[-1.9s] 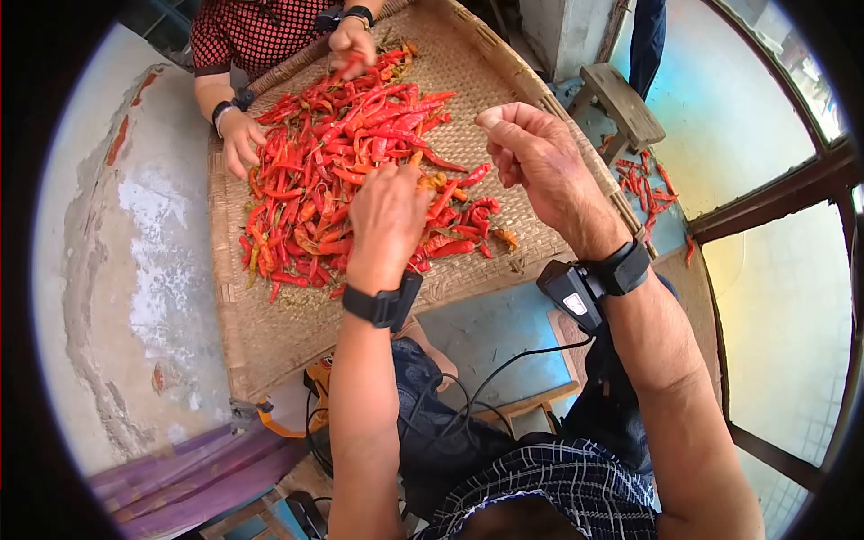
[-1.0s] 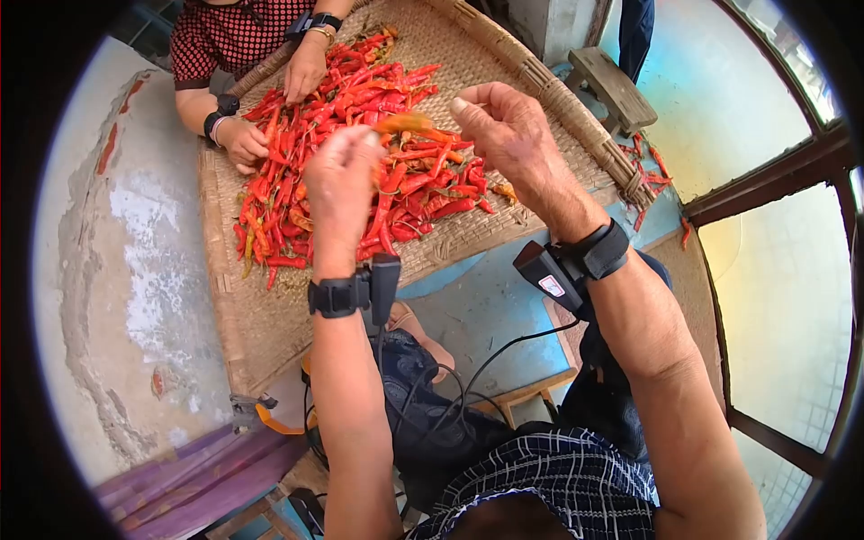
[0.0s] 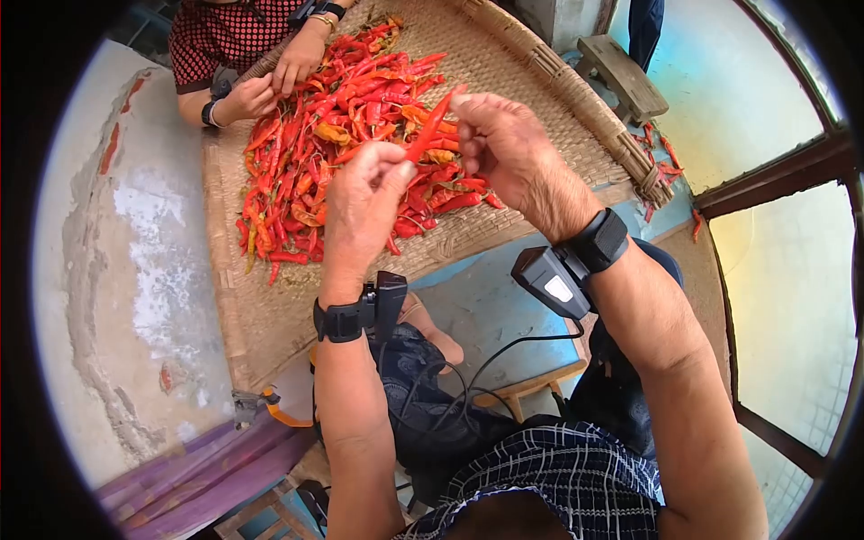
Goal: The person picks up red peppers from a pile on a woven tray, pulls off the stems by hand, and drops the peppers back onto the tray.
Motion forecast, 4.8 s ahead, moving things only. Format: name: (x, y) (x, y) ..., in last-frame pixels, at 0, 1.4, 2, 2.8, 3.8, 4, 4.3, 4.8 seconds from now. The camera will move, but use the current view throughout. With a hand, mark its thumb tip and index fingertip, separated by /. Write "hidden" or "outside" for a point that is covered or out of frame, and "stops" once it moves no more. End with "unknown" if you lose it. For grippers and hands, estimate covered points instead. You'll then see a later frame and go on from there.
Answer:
orange-red pepper: hidden (393, 132) (436, 143) hidden hidden hidden hidden hidden
pointed red pepper: hidden hidden hidden (416, 133) (406, 152) (470, 78) (492, 109) (443, 55)
left hand: (398, 158)/(396, 152) (393, 154)/(390, 146) (399, 147)/(394, 120) (389, 143)/(387, 128) (376, 164)/(380, 154) (354, 147)/(352, 134) (372, 154)/(367, 144) (319, 157)/(327, 167)
right hand: (449, 102)/(457, 116) (413, 147)/(424, 151) (470, 86)/(465, 99) (467, 88)/(461, 105) (439, 156)/(447, 151) (462, 115)/(465, 134) (471, 118)/(469, 137) (409, 127)/(422, 123)

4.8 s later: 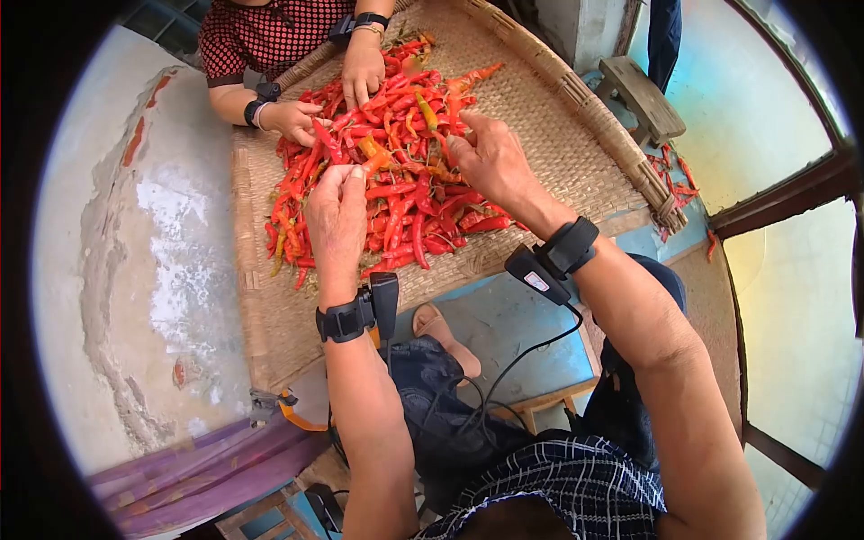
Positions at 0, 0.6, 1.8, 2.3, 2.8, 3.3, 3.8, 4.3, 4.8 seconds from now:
yellow-orange pepper: (370, 147) (370, 147) (370, 147) (370, 147) (370, 147) (371, 145) (492, 135) hidden hidden
thin red pepper: hidden hidden hidden (454, 136) (460, 178) hidden hidden hidden hidden
left hand: (359, 167)/(366, 178) (372, 174)/(372, 180) (396, 173)/(395, 163) (427, 137)/(414, 130) (449, 194)/(448, 187) (375, 151)/(355, 143) (466, 176)/(461, 166) (376, 153)/(363, 133) (422, 168)/(422, 157)
right hand: (447, 145)/(457, 141) (479, 163)/(490, 167) (480, 174)/(488, 167) (488, 136)/(491, 129) (457, 146)/(462, 164) (488, 118)/(487, 133) (465, 145)/(465, 165) (493, 123)/(488, 137) (465, 175)/(473, 165)

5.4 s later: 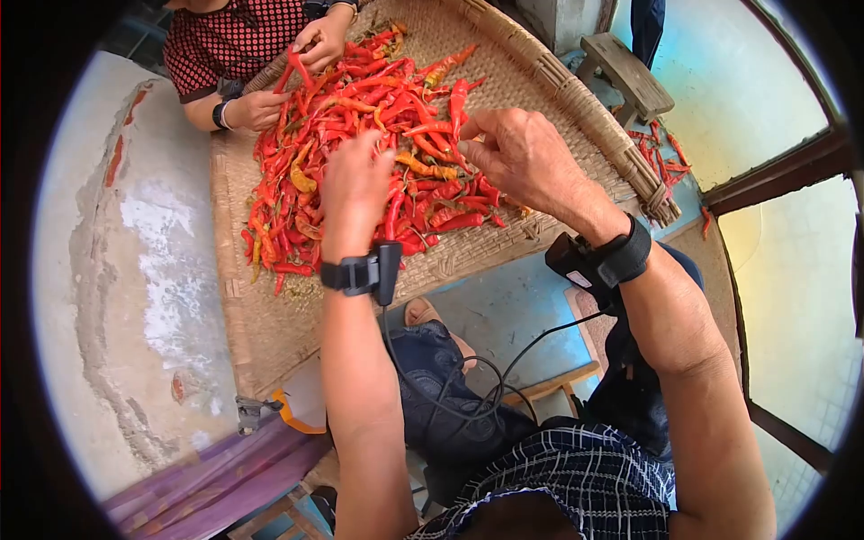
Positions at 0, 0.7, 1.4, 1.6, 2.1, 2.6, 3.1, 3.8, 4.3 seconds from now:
mottled orange pepper: hidden (433, 125) (298, 119) hidden hidden hidden hidden hidden hidden
tapered red pepper: hidden hidden hidden (369, 191) (385, 144) hidden hidden hidden hidden
long red pepper: hidden hidden hidden hidden hidden (384, 202) (398, 150) hidden hidden
left hand: (376, 150)/(366, 131) (418, 135)/(411, 120) (328, 152)/(327, 149) (370, 194)/(361, 184) (384, 162)/(394, 161) (375, 220)/(363, 209) (352, 179)/(347, 168) (406, 207)/(405, 197) (376, 211)/(365, 208)
right hand: (469, 149)/(474, 141) (437, 151)/(450, 142) (444, 128)/(450, 125) (442, 137)/(448, 126) (409, 193)/(426, 192) (419, 132)/(426, 115) (419, 162)/(429, 156) (429, 200)/(445, 193) (437, 116)/(442, 92)

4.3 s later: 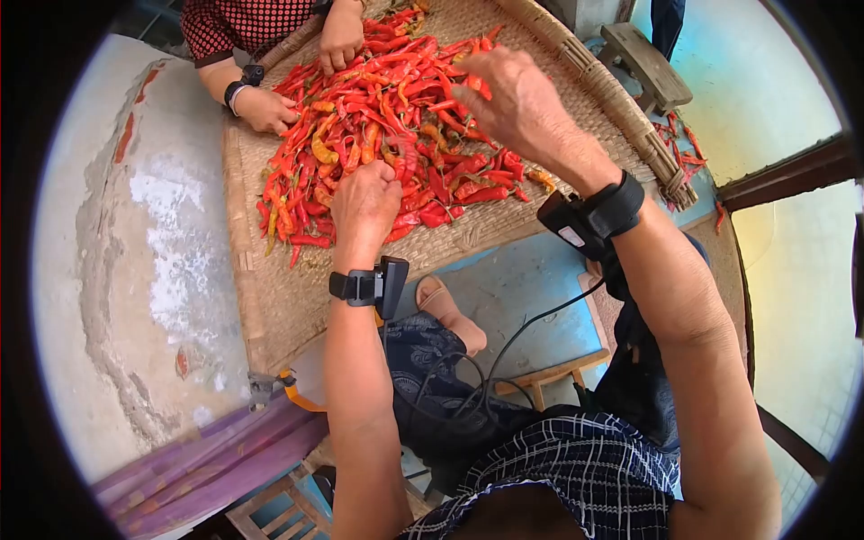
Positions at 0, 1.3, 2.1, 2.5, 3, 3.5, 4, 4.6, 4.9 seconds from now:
long orange-red pepper: hidden (384, 135) (454, 73) (454, 73) (454, 73) (454, 73) hidden hidden hidden
short yellow pepper: hidden hidden (378, 150) (454, 145) (334, 74) hidden hidden hidden hidden
red pepper: hidden hidden hidden hidden hidden hidden (453, 151) (460, 119) (455, 125)
left hand: (396, 181)/(385, 178) (395, 143)/(396, 134) (390, 153)/(366, 140) (443, 169)/(438, 149) (373, 132)/(342, 125) (465, 161)/(484, 125) (449, 163)/(443, 148) (448, 135)/(446, 126) (440, 135)/(437, 125)
right hand: (466, 85)/(471, 62) (419, 178)/(433, 162) (470, 134)/(475, 122) (434, 148)/(443, 144) (451, 109)/(454, 118) (483, 70)/(481, 81) (488, 83)/(492, 89) (491, 125)/(476, 112) (474, 130)/(464, 115)

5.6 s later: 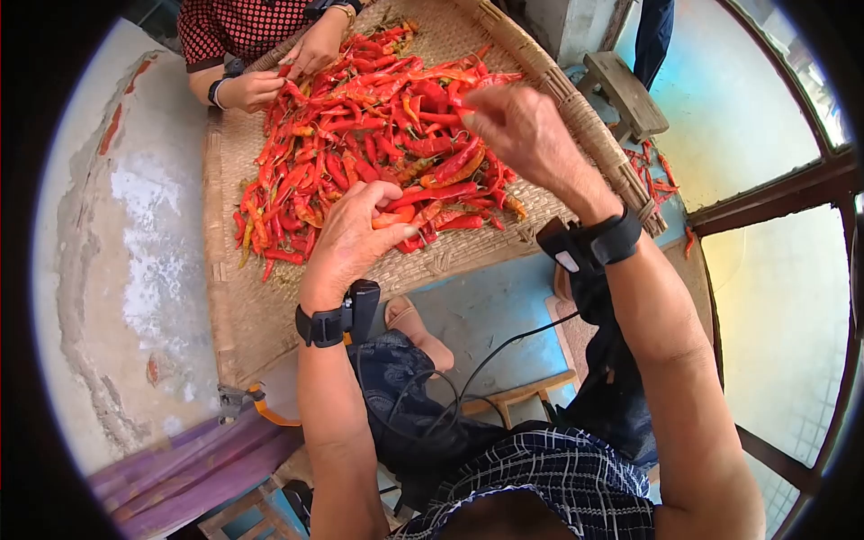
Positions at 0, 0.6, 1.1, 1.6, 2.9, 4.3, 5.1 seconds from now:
hooked orange-red pepper: (393, 217) (429, 132) (325, 80) hidden hidden hidden hidden
plump red pepper: hidden hidden hidden (444, 132) (444, 134) (420, 99) hidden
left hand: (409, 217)/(394, 196) (414, 172)/(405, 145) (365, 122)/(336, 101) (447, 146)/(439, 133) (443, 147)/(433, 135) (416, 139)/(412, 133) (424, 149)/(412, 150)
right hand: (470, 116)/(477, 93) (428, 167)/(429, 167) (503, 91)/(493, 105) (485, 129)/(488, 125) (453, 140)/(457, 140) (501, 82)/(498, 100) (450, 140)/(464, 159)

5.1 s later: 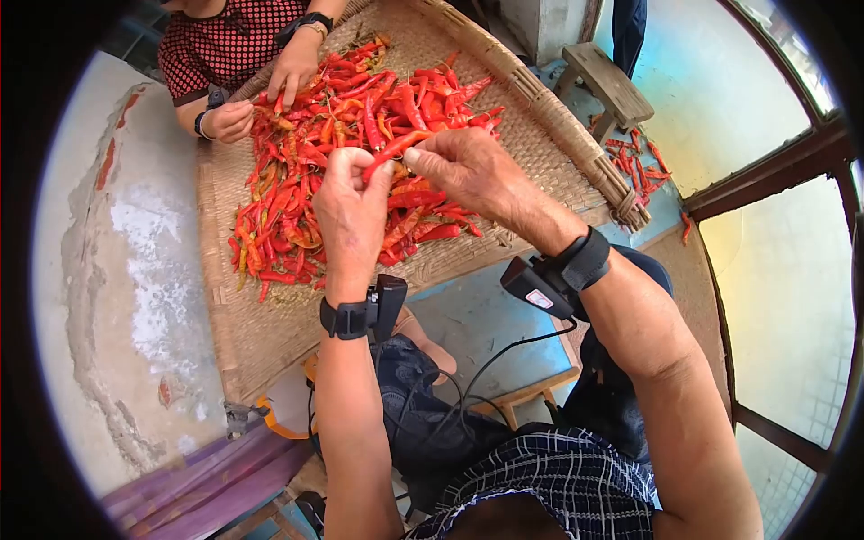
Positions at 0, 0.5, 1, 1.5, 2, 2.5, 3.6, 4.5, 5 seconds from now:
slender orange-red pepper: (396, 148) (324, 115) hidden hidden hidden hidden hidden hidden hidden
bright red pepper: hidden hidden (373, 162) (395, 168) (361, 142) (400, 139) hidden hidden hidden
left hand: (392, 165)/(381, 168) (329, 137)/(319, 124) (377, 178)/(360, 176) (396, 174)/(386, 160) (345, 157)/(354, 156) (385, 160)/(382, 159) (383, 172)/(368, 161) (381, 164)/(376, 142) (361, 161)/(354, 148)
right hand: (413, 155)/(431, 171) (428, 118)/(423, 133) (428, 124)/(429, 145) (400, 166)/(411, 176) (408, 146)/(418, 166) (416, 163)/(432, 175) (429, 136)/(426, 151) (436, 125)/(434, 140) (411, 146)/(415, 180)

